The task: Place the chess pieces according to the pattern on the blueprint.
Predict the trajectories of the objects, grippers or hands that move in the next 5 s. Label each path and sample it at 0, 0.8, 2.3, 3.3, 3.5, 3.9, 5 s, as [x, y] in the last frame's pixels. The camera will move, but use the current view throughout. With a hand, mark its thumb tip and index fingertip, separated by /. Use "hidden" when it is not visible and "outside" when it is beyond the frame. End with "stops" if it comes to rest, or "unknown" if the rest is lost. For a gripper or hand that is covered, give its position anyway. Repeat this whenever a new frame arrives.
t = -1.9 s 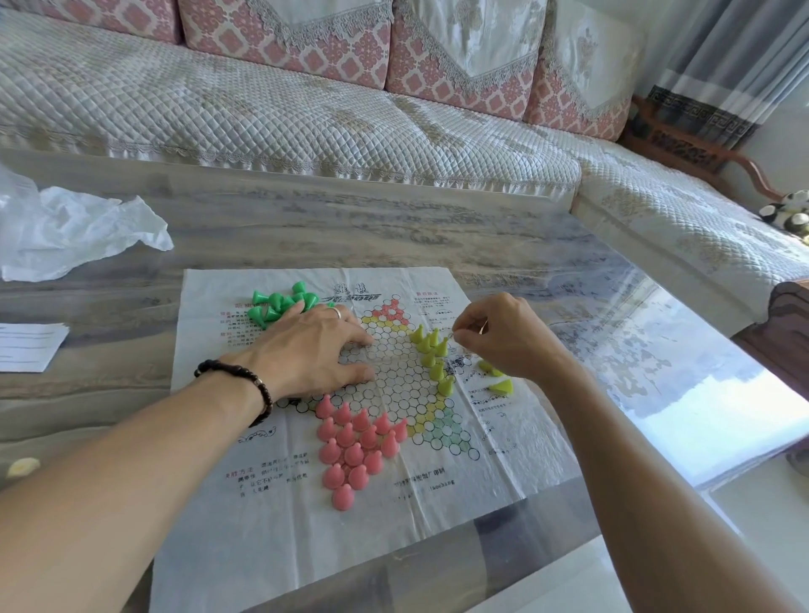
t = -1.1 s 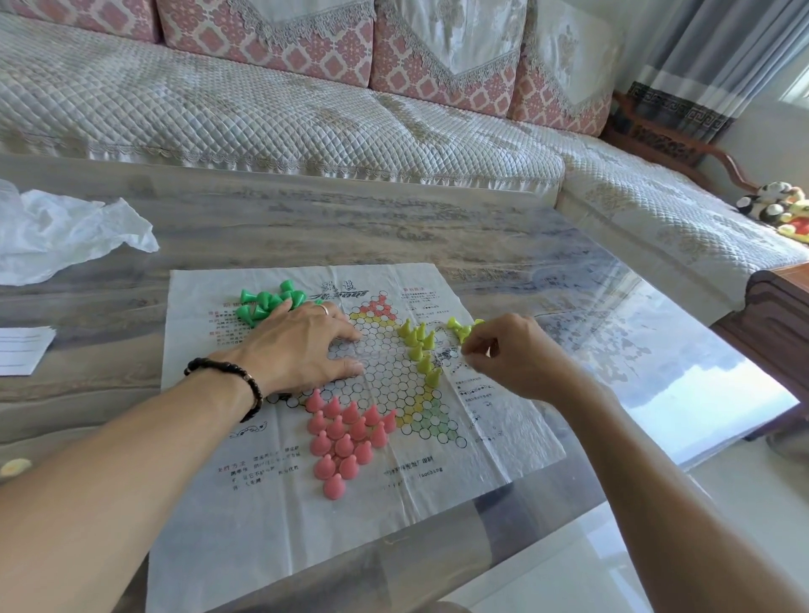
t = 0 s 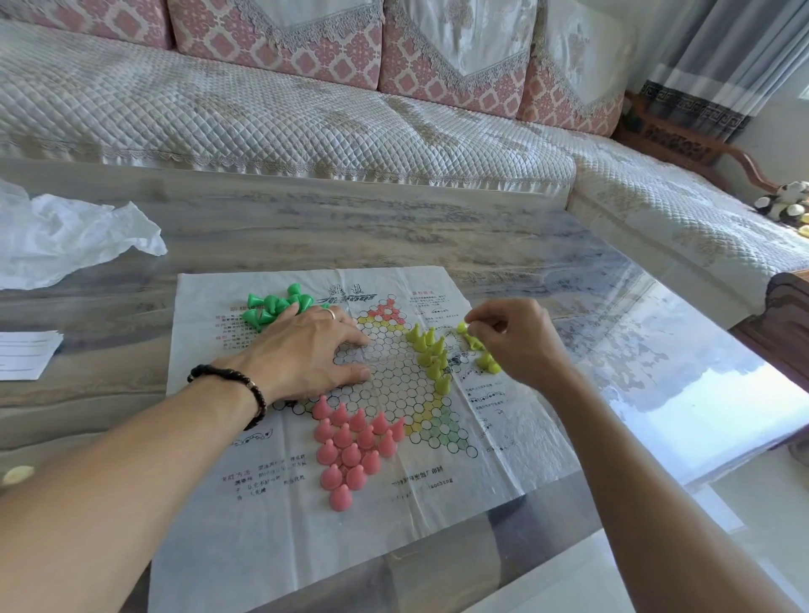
yellow cone game piece: hidden [474, 320] [452, 375] stops
yellow cone game piece: hidden hidden [493, 349] [486, 334] [464, 327] [440, 343] [444, 342]
right hand: [475, 323]/[463, 319] [456, 323]/[458, 313] [511, 344]/[491, 343] [492, 340]/[479, 338] [482, 318]/[468, 317] [457, 324]/[443, 328] [466, 340]/[466, 331]

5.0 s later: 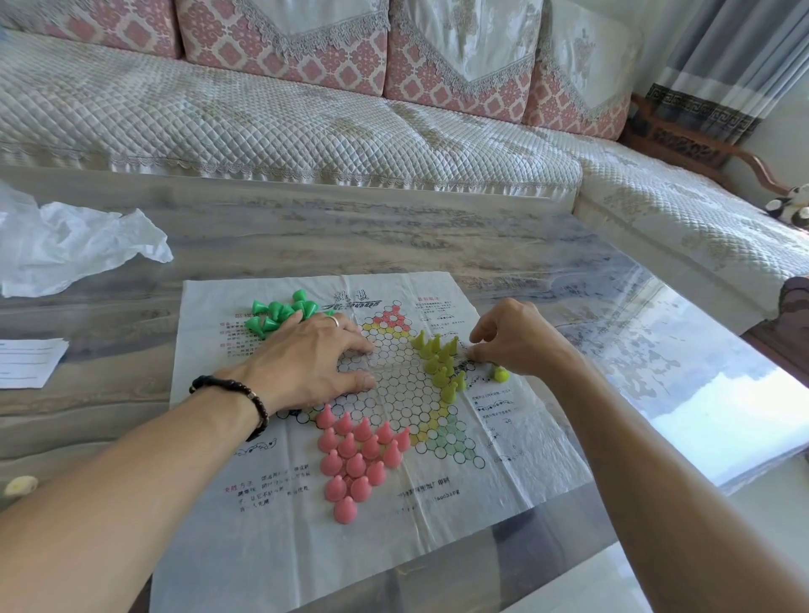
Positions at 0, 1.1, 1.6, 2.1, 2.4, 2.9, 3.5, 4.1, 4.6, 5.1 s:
yellow cone game piece: [474, 353] [471, 363] [459, 361] stops
yellow cone game piece: [501, 374] [501, 374] [501, 374] [501, 374] [501, 374] [499, 375] [489, 349] [465, 374] stops
right hand: [472, 347]/[472, 338] [478, 358]/[479, 352] [465, 347]/[464, 350] [468, 341]/[466, 345] [521, 351]/[501, 353] [496, 373]/[495, 369] [489, 353]/[485, 354] [472, 366]/[470, 366] [514, 336]/[502, 333] [481, 342]/[476, 336]

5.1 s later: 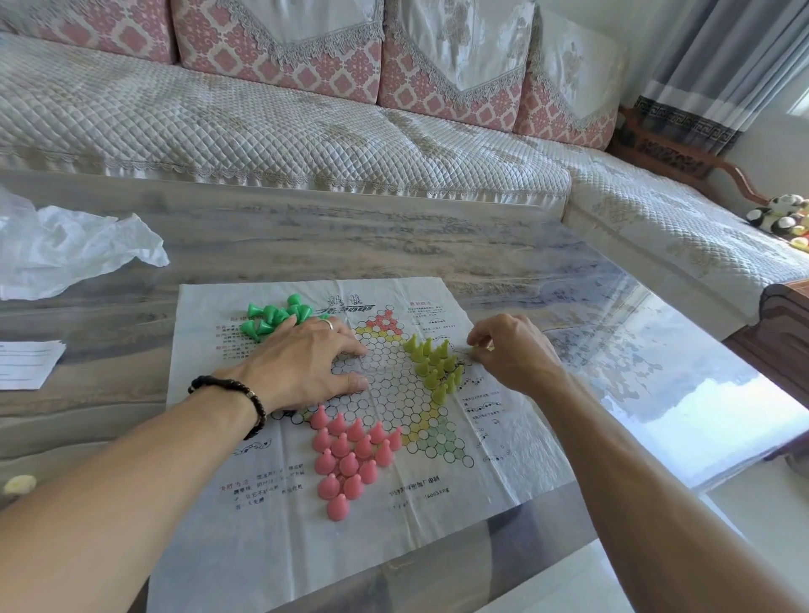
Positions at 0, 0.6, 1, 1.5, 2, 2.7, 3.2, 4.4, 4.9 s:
yellow cone game piece: [479, 348] [475, 328] [463, 349] [457, 356] stops
yellow cone game piece: [492, 358] [492, 358] hidden hidden hidden [496, 354] [482, 357] [463, 371] [463, 371]
right hand: [472, 345]/[467, 340] [465, 328]/[470, 318] [460, 349]/[458, 338] [466, 346]/[462, 347] [482, 337]/[469, 326] [501, 355]/[493, 354] [482, 347]/[477, 346] [478, 339]/[478, 334] [484, 334]/[483, 328]

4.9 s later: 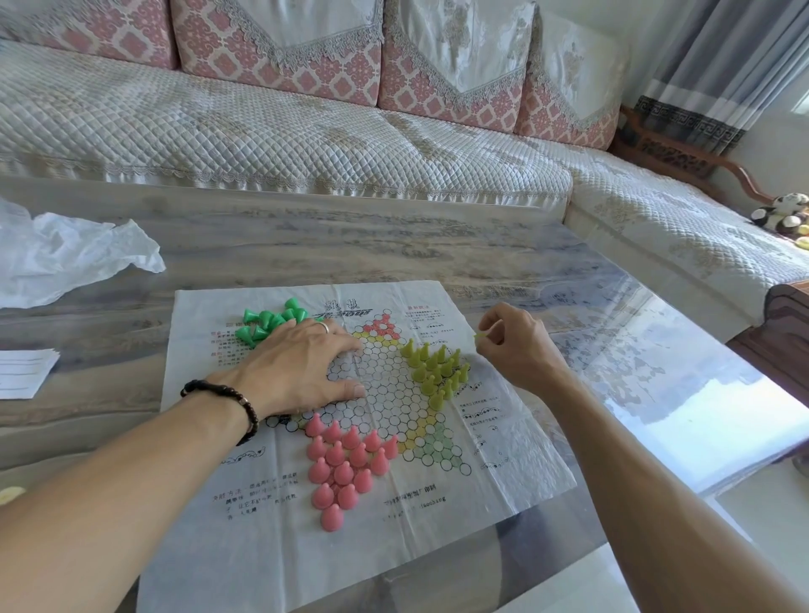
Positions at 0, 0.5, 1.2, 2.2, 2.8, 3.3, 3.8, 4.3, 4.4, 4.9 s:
yellow cone game piece: [480, 336] [470, 365] [465, 366] hidden hidden hidden hidden hidden hidden hidden
green cone game piece: hidden hidden hidden [296, 342] [339, 313] [352, 324] [344, 335] stops
green cone game piece: hidden hidden hidden hidden [312, 326] [312, 326] [312, 326] [303, 317] [310, 307] [339, 321]
left hand: [373, 385]/[370, 333] [374, 385]/[364, 336] [367, 371]/[362, 338] [213, 396]/[219, 358] [214, 389]/[210, 354] [210, 388]/[203, 358] [211, 388]/[203, 362] [202, 385]/[203, 356] stops
right hand: [482, 339]/[482, 332] [474, 367]/[468, 363] [472, 356]/[470, 353] [302, 342]/[289, 326] [344, 305]/[340, 300] [365, 314]/[360, 316] [351, 326]/[350, 319] [308, 322]/[301, 310] [315, 310]/[302, 300] [342, 309]/[337, 309]

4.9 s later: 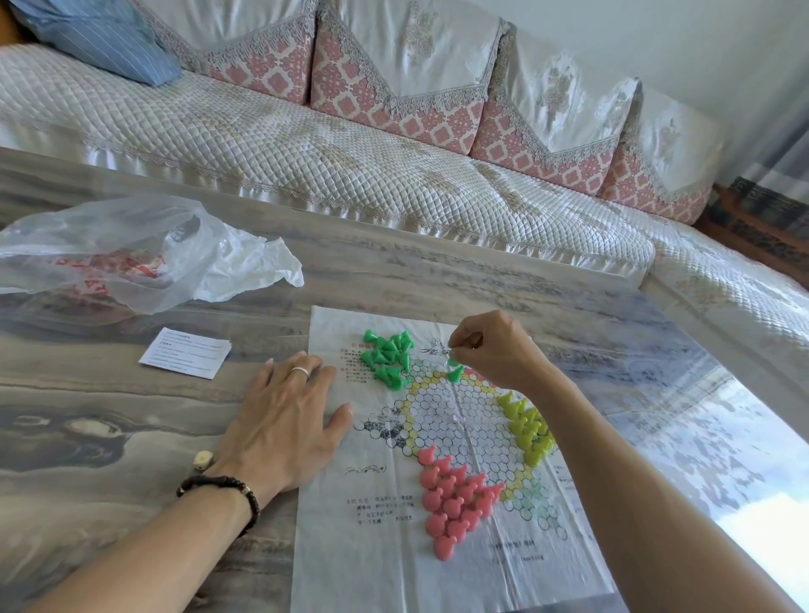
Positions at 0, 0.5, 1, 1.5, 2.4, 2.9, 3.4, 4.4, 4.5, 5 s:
green cone game piece: [453, 361] [445, 379] stops
green cone game piece: hidden hidden [405, 361] [404, 359] [442, 352] [436, 377] [430, 384] stops
green cone game piece: hidden hidden hidden hidden hidden [397, 384] [397, 384] [402, 360] [403, 359] [421, 362]
right hand: [455, 350]/[451, 350] [452, 366]/[446, 364] [460, 357]/[441, 340] [400, 359]/[400, 352] [447, 349]/[448, 356] [448, 361]/[440, 365] [437, 375]/[427, 369] [397, 356]/[403, 352] [393, 362]/[408, 354] [436, 352]/[422, 353]

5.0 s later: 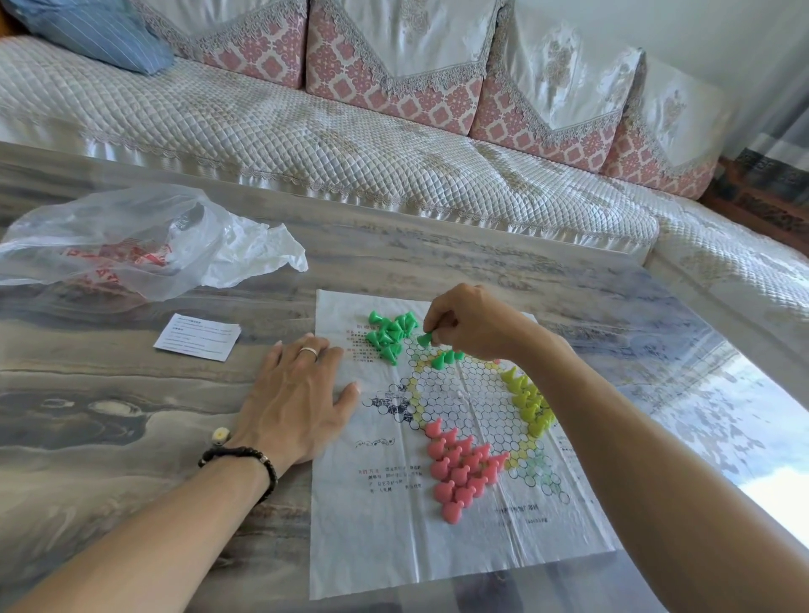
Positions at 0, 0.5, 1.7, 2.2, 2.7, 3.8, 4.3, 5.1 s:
green cone game piece: [425, 340] [428, 368] hidden [423, 369] stops
green cone game piece: [391, 354] [391, 354] [388, 349] [416, 343] [418, 366] hidden [415, 373] [415, 373]
green cone game piece: hidden hidden hidden [389, 344] [389, 344] [388, 330] [440, 326] [444, 346]
right hand: [439, 330]/[426, 332] [439, 350]/[429, 356] [387, 350]/[380, 341] [423, 336]/[418, 341] [428, 347]/[415, 353] [404, 318]/[387, 318] [448, 320]/[445, 319] [446, 328]/[441, 327]

